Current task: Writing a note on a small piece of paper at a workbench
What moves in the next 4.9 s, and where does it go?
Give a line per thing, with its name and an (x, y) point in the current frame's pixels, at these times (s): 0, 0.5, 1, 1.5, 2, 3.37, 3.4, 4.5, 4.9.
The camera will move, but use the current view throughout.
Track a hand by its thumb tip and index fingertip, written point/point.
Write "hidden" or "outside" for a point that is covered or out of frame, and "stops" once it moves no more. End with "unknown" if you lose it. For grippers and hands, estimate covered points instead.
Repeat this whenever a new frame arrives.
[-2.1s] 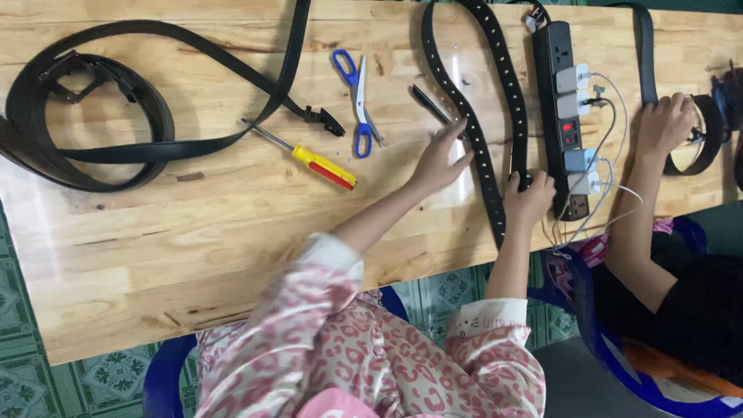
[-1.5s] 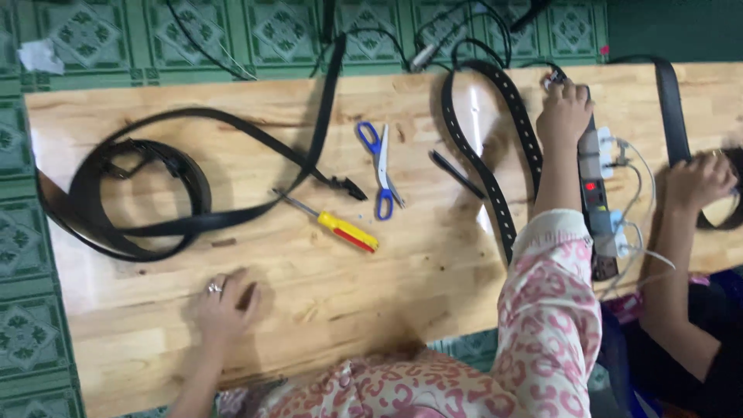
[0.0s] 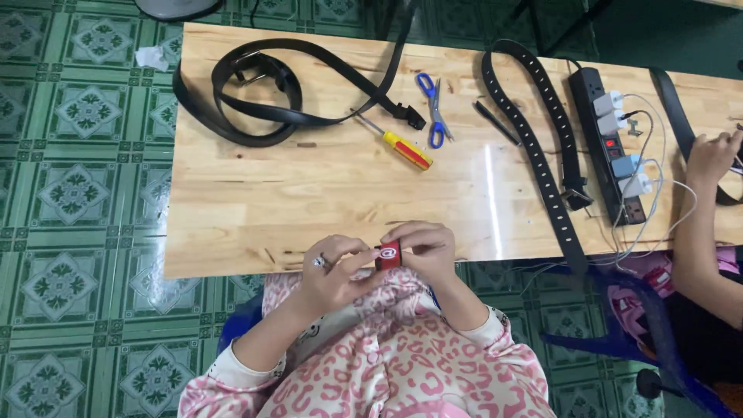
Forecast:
small paper tag, red and black with a white back: (389, 255) (398, 338) (405, 340) (384, 205) (378, 155) (385, 159) (386, 160) (384, 128) (381, 129)
black pen: (497, 123) (497, 123) (497, 123) (497, 123) (497, 123) (508, 103) (505, 103) (502, 130) (517, 120)
black pen cap: (482, 109) (482, 109) (482, 109) (482, 109) (482, 109) (501, 89) (499, 91) (480, 105) (480, 105)
left hand: (384, 269)/(380, 252) (390, 339)/(380, 328) (394, 358)/(380, 351) (372, 243)/(373, 219) (387, 218)/(393, 194) (380, 182)/(377, 191) (378, 184)/(378, 192) (382, 180)/(384, 150) (380, 174)/(382, 152)
right hand: (384, 257)/(394, 251) (389, 313)/(401, 310) (409, 323)/(416, 314) (397, 211)/(397, 213) (392, 191)/(386, 186) (507, 102)/(508, 99) (504, 103)/(505, 100) (479, 128)/(504, 117) (510, 105)/(510, 107)

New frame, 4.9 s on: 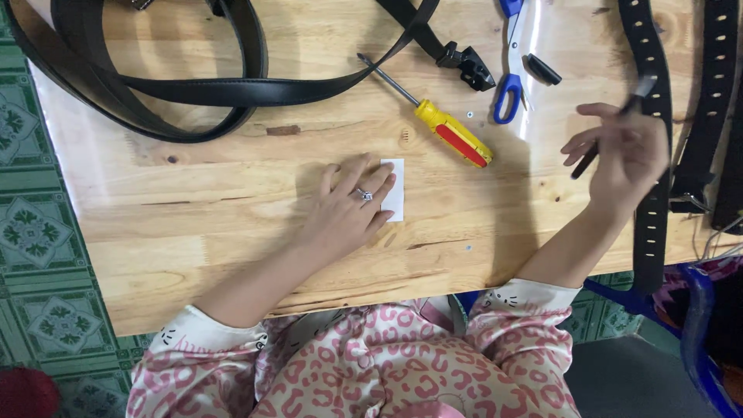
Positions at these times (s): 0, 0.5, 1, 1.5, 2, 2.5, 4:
small paper tag, red and black with a white back: (394, 190) (398, 186) (394, 174) (367, 172) (368, 174) (380, 186) (386, 185)
black pen: (611, 130) (542, 164) (459, 179) (423, 203) (406, 201) (406, 204) (477, 188)
left hand: (390, 211)/(391, 177) (395, 205)/(401, 175) (394, 200)/(402, 169) (360, 200)/(362, 160) (374, 202)/(368, 167) (367, 241)/(382, 211) (420, 261)/(401, 189)
right hand: (612, 117)/(611, 124) (558, 154)/(523, 144) (465, 148)/(429, 155) (384, 182)/(383, 180) (379, 177)/(380, 174) (390, 185)/(396, 181) (468, 144)/(448, 157)

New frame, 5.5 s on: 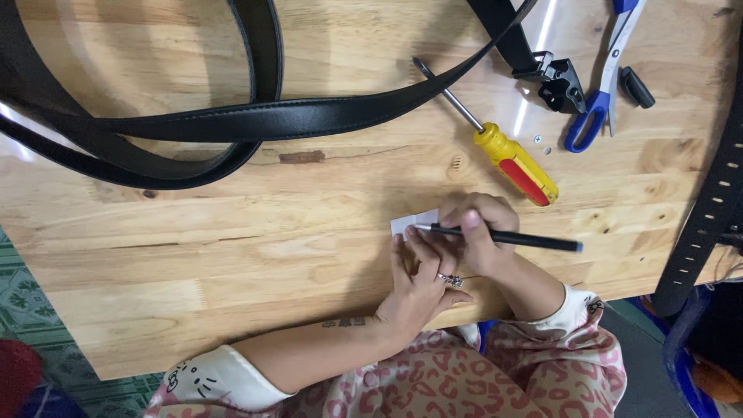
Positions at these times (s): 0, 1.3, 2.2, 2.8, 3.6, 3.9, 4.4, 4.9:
black pen: (499, 236) (493, 241) (515, 216) (497, 243) (479, 244) (476, 236) (460, 258) (457, 256)
left hand: (474, 298)/(432, 229) (443, 329)/(430, 244) (441, 322)/(449, 257) (478, 300)/(443, 233) (474, 293)/(437, 243) (470, 298)/(430, 238) (461, 295)/(430, 236) (463, 296)/(430, 237)
right hand: (468, 213)/(447, 225) (445, 215)/(454, 224) (501, 184)/(481, 201) (473, 216)/(460, 221) (417, 229)/(437, 236) (421, 213)/(446, 233) (411, 224)/(436, 244) (408, 221)/(438, 244)

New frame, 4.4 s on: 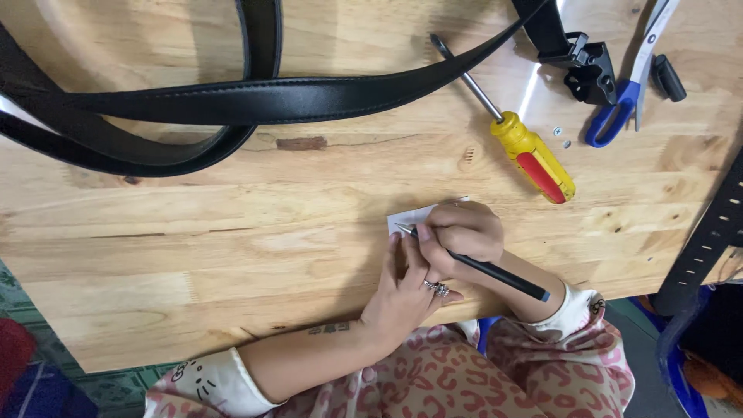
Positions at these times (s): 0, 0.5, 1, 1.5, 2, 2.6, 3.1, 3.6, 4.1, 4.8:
small paper tag, red and black with a white back: (420, 216) (421, 216) (425, 215) (422, 215) (406, 222) (422, 215) stops
black pen: (474, 262) (471, 260) (477, 273) (473, 263) (471, 252) (472, 261) (450, 278) stops
left hand: (466, 295)/(438, 234) (469, 297)/(438, 234) (468, 296)/(437, 235) (467, 297)/(441, 237) (409, 327)/(417, 246) (403, 334)/(413, 245) (398, 330)/(397, 241) (395, 327)/(400, 241) (392, 324)/(403, 242) (390, 322)/(395, 240)
right hand: (422, 224)/(447, 246) (419, 220)/(450, 246) (426, 237)/(456, 252) (421, 220)/(458, 246) (412, 231)/(436, 228) (416, 219)/(447, 241) (407, 218)/(436, 250) (404, 219)/(431, 251) (404, 218)/(429, 249) (409, 220)/(435, 254)

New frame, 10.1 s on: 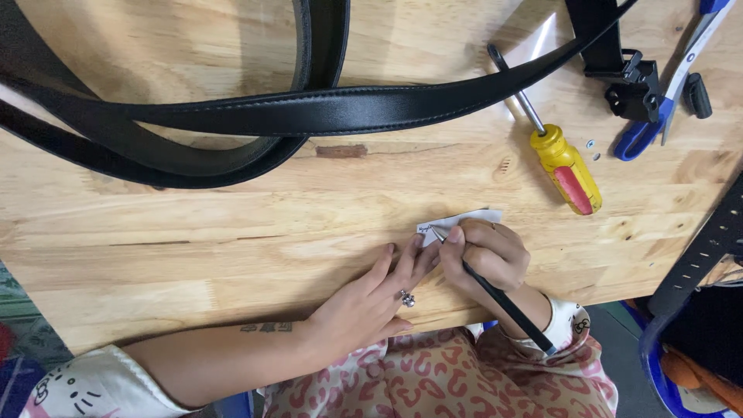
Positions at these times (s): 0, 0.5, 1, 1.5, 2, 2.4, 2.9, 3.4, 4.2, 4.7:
black pen: (493, 290) (505, 289) (499, 288) (497, 290) (501, 289) (499, 289) (500, 289) (506, 285) stops
right hand: (457, 228)/(474, 265) (462, 233)/(485, 264) (460, 228)/(478, 261) (461, 229)/(474, 259) (464, 229)/(485, 265) (463, 230)/(484, 264) (467, 227)/(486, 264) stops

